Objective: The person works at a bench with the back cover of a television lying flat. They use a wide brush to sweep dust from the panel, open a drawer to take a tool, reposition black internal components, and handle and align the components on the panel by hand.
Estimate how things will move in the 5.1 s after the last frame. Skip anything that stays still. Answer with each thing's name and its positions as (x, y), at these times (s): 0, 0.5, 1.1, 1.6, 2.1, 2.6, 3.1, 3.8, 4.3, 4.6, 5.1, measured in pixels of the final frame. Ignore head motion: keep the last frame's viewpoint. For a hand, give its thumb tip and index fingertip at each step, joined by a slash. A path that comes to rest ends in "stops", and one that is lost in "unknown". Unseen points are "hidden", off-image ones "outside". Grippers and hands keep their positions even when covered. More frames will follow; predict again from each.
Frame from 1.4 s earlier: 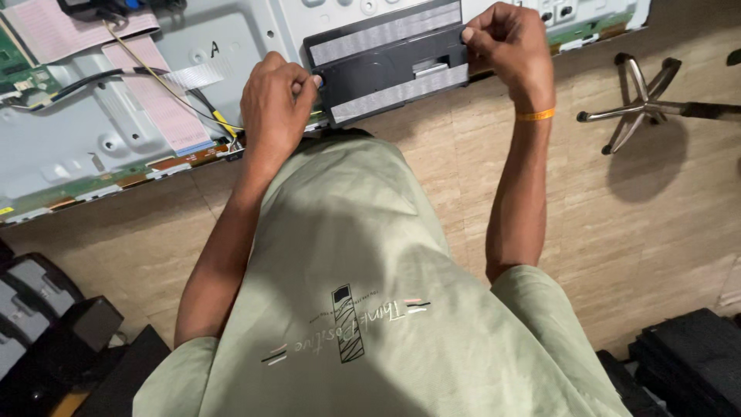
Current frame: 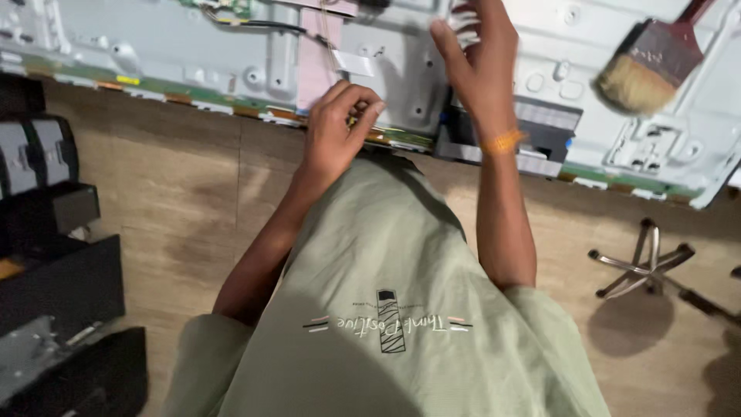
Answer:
black TV speaker module with grey strips and white label: hidden hidden outside (226, 88) (236, 103) (224, 117) (223, 97) (224, 84) (226, 91) stops
left hand: (379, 106)/(374, 103) (269, 106)/(271, 104) (174, 68)/(202, 51) (188, 104)/(200, 89) (160, 109)/(184, 82) (144, 117)/(144, 120) (146, 78)/(143, 54) (156, 67)/(153, 51) (157, 72)/(155, 71) (151, 69)/(149, 71) (147, 71)/(139, 76)

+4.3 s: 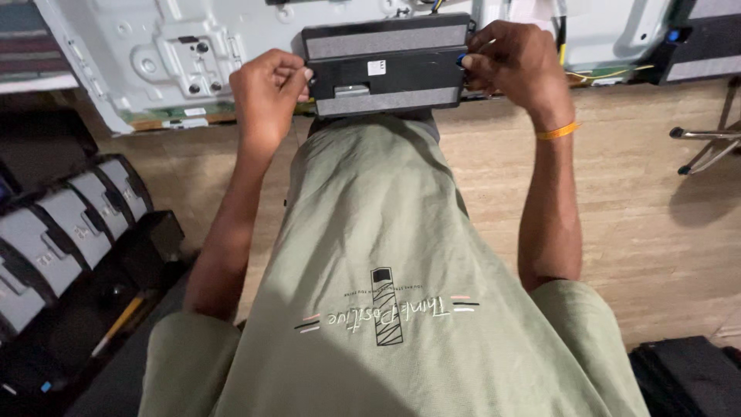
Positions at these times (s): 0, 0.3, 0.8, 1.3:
right hand: (468, 59)/(473, 52) (462, 58)/(471, 59) (465, 64)/(476, 63) (481, 40)/(482, 26)

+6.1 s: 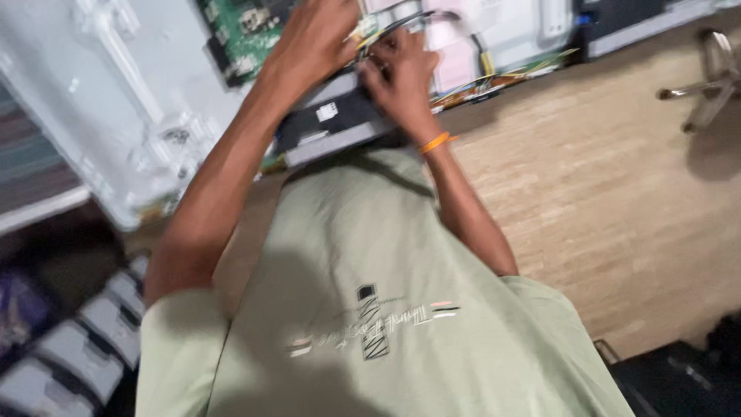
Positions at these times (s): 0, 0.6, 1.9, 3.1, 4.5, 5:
right hand: (359, 68)/(366, 53) (367, 64)/(374, 49) (401, 47)/(412, 9) (552, 125)/(569, 108) unknown

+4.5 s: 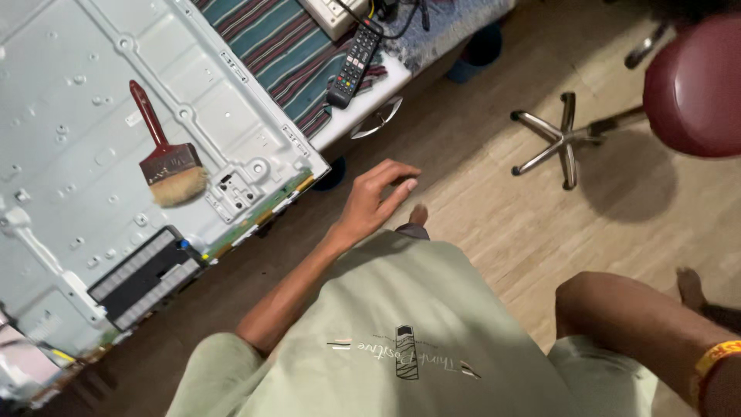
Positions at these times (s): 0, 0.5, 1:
left hand: (411, 185)/(414, 173) (436, 169)/(434, 162) (405, 189)/(403, 182)

